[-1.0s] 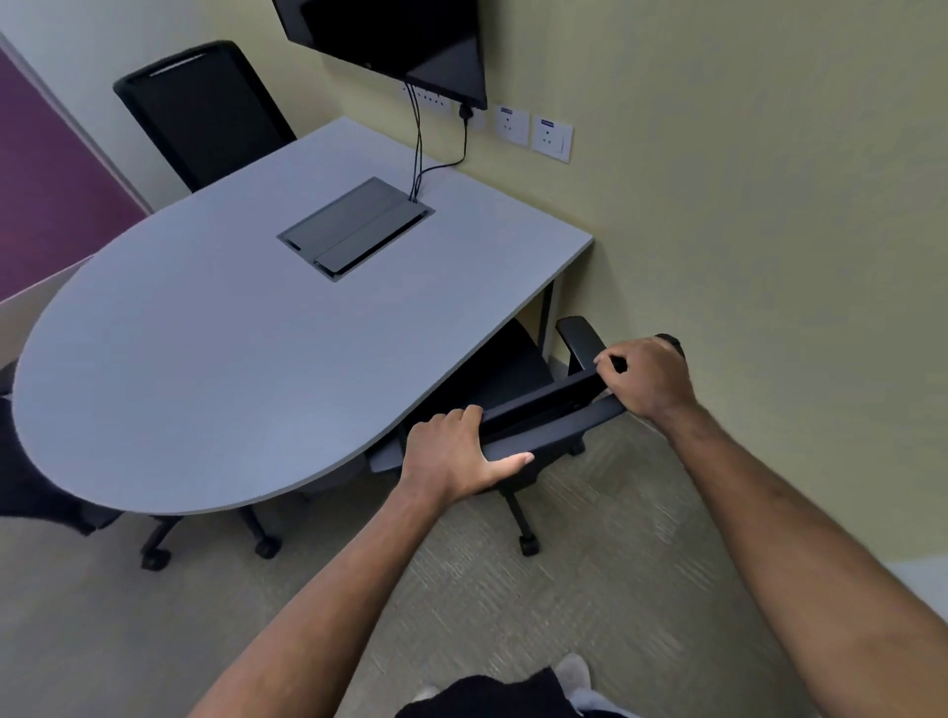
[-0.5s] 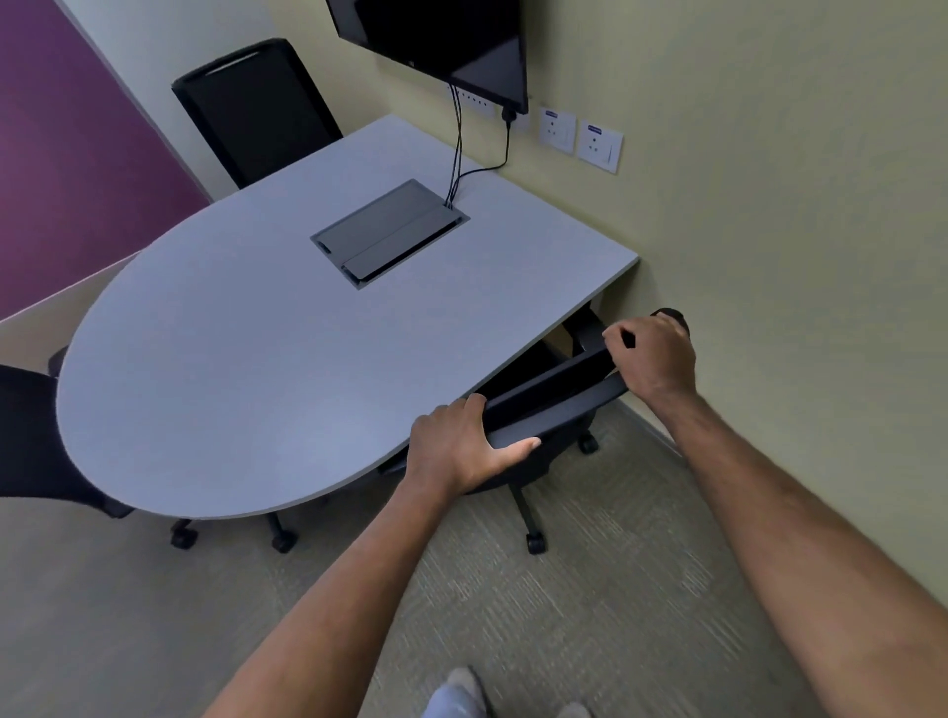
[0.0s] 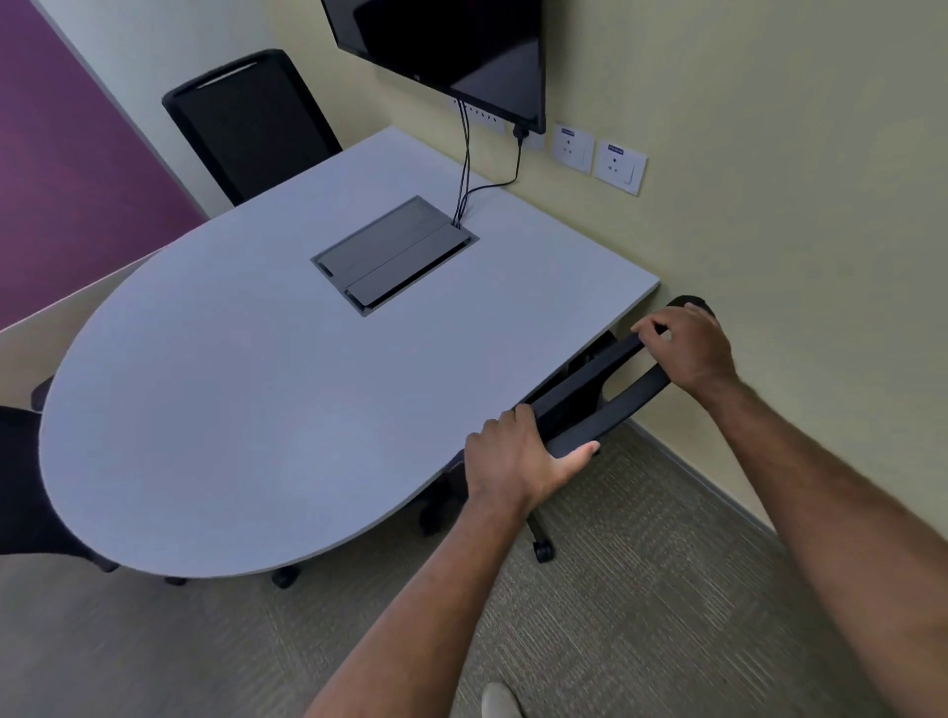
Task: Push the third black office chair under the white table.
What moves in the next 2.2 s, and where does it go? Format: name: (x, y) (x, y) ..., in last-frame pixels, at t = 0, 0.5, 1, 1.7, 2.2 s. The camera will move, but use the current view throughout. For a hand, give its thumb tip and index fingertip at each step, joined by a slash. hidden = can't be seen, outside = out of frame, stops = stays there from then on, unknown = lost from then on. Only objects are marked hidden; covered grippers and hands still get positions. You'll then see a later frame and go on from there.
black office chair: (578, 403) (589, 377) (598, 389) (593, 386) (593, 396)
left hand: (597, 447)/(522, 430) (613, 408)/(539, 402) (613, 409)/(545, 403) (609, 412)/(540, 398) (598, 407)/(539, 383)
right hand: (648, 324)/(641, 342) (651, 293)/(645, 312) (655, 293)/(643, 313) (656, 294)/(641, 313) (628, 325)/(629, 308)

